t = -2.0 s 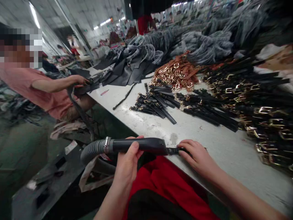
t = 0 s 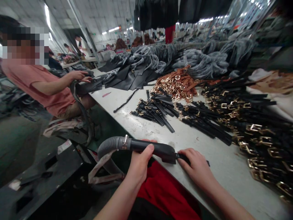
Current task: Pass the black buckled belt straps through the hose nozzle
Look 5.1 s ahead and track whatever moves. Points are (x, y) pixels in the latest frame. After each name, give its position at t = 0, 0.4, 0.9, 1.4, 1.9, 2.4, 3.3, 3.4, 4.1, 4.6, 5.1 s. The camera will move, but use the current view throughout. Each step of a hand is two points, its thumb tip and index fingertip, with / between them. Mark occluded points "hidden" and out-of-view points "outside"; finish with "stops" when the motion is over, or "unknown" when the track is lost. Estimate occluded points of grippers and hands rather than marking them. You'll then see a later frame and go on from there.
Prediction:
black hose nozzle with grey corrugated hose: (150, 149) (127, 145) (124, 151) (136, 151) (148, 146) (158, 144) (162, 142) (167, 143) (136, 148) (167, 147) (142, 148)
black strap with gold buckle: (185, 158) (199, 133) hidden hidden hidden hidden hidden hidden hidden hidden hidden
black strap with gold buckle: hidden hidden (177, 129) (180, 153) (182, 153) (184, 152) (187, 153) (189, 154) (185, 156) (190, 160) (188, 160)
left hand: (150, 144)/(147, 141) (125, 139)/(126, 139) (120, 145)/(120, 143) (135, 147)/(133, 143) (147, 141)/(142, 139) (158, 142)/(150, 138) (163, 141)/(155, 137) (169, 142)/(161, 138) (130, 142)/(130, 142) (168, 145)/(160, 140) (143, 143)/(139, 141)
right hand: (178, 158)/(177, 155) (189, 131)/(192, 125) (179, 132)/(175, 128) (176, 156)/(172, 148) (179, 154)/(174, 149) (178, 154)/(174, 148) (184, 154)/(179, 149) (184, 154)/(179, 149) (187, 158)/(182, 155) (188, 162)/(184, 156) (189, 163)/(184, 155)

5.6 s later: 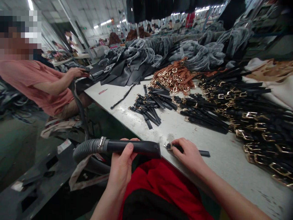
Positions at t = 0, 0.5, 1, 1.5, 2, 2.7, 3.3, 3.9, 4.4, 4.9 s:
black hose nozzle with grey corrugated hose: (132, 147) (147, 143) (173, 138) (158, 136) (134, 141) (136, 148) (142, 152) (143, 153) (167, 153) (143, 149)
black strap with gold buckle: (186, 150) (187, 151) (189, 151) (187, 151) (185, 150) (187, 158) stops
left hand: (131, 143)/(127, 141) (150, 140)/(144, 137) (175, 139)/(170, 135) (166, 134)/(160, 131) (135, 136)/(130, 134) (136, 145)/(132, 141) (142, 148)/(137, 144) (142, 150)/(137, 145) (177, 155)/(165, 146) (145, 145)/(138, 141)
right hand: (172, 148)/(171, 146) (184, 150)/(182, 148) (186, 150)/(184, 149) (185, 150)/(183, 149) (185, 150)/(183, 148) (182, 159)/(180, 159) (186, 160)/(179, 158) (190, 162)/(182, 154) (189, 159)/(185, 156) (189, 159)/(187, 156)

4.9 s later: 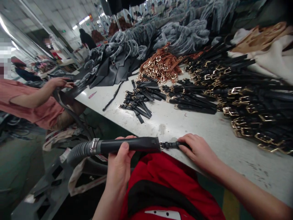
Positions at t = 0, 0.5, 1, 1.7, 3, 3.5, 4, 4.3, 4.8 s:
black hose nozzle with grey corrugated hose: (128, 145) (118, 145) (107, 146) (97, 152) (132, 126) (117, 134) (119, 141) stops
black strap with gold buckle: (180, 145) (184, 145) (188, 115) (195, 114) stops
black strap with gold buckle: hidden hidden hidden (145, 117) (164, 133) stops
left hand: (128, 142)/(124, 139) (112, 142)/(111, 140) (101, 141)/(104, 141) (88, 148)/(93, 147) (134, 122)/(132, 122) (110, 130)/(110, 130) (111, 138)/(111, 136) stops
right hand: (180, 146)/(178, 143) (180, 147)/(179, 143) (176, 115)/(177, 109) (151, 116)/(148, 116) (165, 131)/(164, 133) (166, 132)/(165, 134) (160, 136)/(161, 134) (160, 135)/(159, 134) (160, 135)/(158, 135)

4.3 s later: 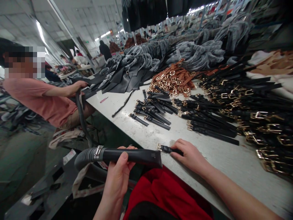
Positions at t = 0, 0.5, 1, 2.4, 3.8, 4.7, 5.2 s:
black hose nozzle with grey corrugated hose: (131, 156) (132, 156) (132, 157) (127, 162) (131, 165) (145, 160) (167, 160)
black strap with gold buckle: (176, 151) (176, 151) (176, 152) (183, 161) (184, 163) (185, 162) (191, 162)
left hand: (125, 152)/(123, 148) (126, 150)/(124, 148) (126, 153)/(124, 150) (123, 159)/(121, 154) (127, 160)/(126, 157) (143, 157)/(138, 153) (168, 159)/(160, 153)
right hand: (172, 152)/(171, 151) (172, 153)/(169, 151) (172, 153)/(170, 151) (179, 161)/(177, 160) (178, 164)/(177, 162) (183, 160)/(177, 155) (186, 157)/(177, 148)

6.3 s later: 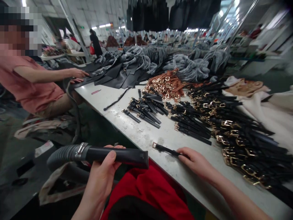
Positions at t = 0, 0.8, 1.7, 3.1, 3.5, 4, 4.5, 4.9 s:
black hose nozzle with grey corrugated hose: (117, 155) (108, 156) (148, 138) (130, 147) (135, 145) (135, 144) (134, 147) (153, 138)
black strap with gold buckle: hidden (145, 121) (172, 148) (172, 151) (174, 151) stops
left hand: (114, 149)/(112, 147) (103, 148)/(103, 148) (146, 136)/(142, 134) (127, 143)/(124, 141) (131, 140)/(128, 139) (133, 141)/(129, 139) (131, 143)/(128, 141) (155, 137)/(149, 133)
right hand: (179, 156)/(175, 155) (153, 127)/(149, 125) (170, 151)/(168, 150) (165, 151)/(163, 147) (168, 150)/(163, 146) (169, 151)/(164, 147) (167, 150)/(166, 148) (173, 151)/(169, 147)

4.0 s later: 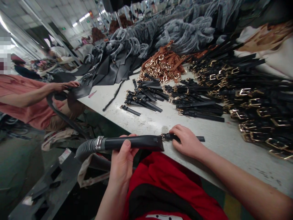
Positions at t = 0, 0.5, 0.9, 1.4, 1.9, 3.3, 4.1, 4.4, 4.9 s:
black hose nozzle with grey corrugated hose: (133, 142) (132, 145) (150, 132) (156, 132) (137, 135) (144, 141) (162, 135) (147, 138) (164, 133)
black strap with gold buckle: (181, 137) (181, 138) (182, 137) (183, 137) (181, 137) (179, 137) (185, 132) (182, 135) (191, 132)
left hand: (128, 140)/(126, 137) (127, 143)/(125, 140) (151, 131)/(146, 127) (161, 130)/(154, 127) (136, 131)/(132, 130) (147, 136)/(142, 134) (165, 134)/(156, 130) (150, 134)/(145, 133) (160, 129)/(155, 127)
right hand: (175, 140)/(169, 136) (172, 139)/(171, 137) (179, 138)/(175, 135) (181, 137)/(176, 131) (180, 138)/(177, 136) (183, 138)/(178, 136) (184, 134)/(178, 130) (184, 134)/(179, 132) (187, 134)/(180, 128)

